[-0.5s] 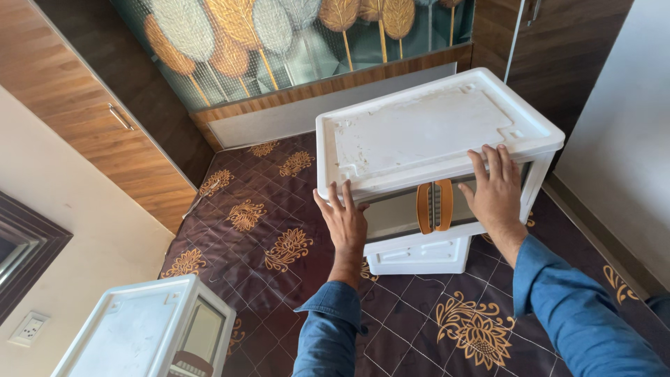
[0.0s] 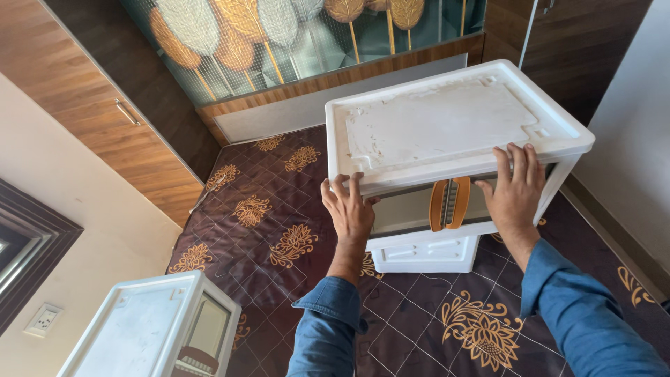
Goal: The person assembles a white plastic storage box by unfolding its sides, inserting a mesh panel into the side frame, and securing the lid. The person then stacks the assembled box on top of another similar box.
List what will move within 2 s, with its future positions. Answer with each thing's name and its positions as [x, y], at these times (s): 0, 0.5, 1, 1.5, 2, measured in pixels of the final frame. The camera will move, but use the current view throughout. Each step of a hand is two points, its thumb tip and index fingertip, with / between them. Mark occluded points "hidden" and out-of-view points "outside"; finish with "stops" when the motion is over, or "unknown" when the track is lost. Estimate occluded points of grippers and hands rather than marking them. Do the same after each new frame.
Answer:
white storage box with orange door handles: [452, 159] [448, 154] [435, 146] [433, 152] [433, 152]
left hand: [375, 200]/[359, 174] [360, 190]/[344, 160] [368, 190]/[338, 163] [388, 239]/[374, 220] [366, 328]/[359, 295]
right hand: [475, 184]/[495, 151] [466, 179]/[478, 146] [463, 177]/[481, 138] [499, 210]/[500, 193] [455, 278]/[451, 253]

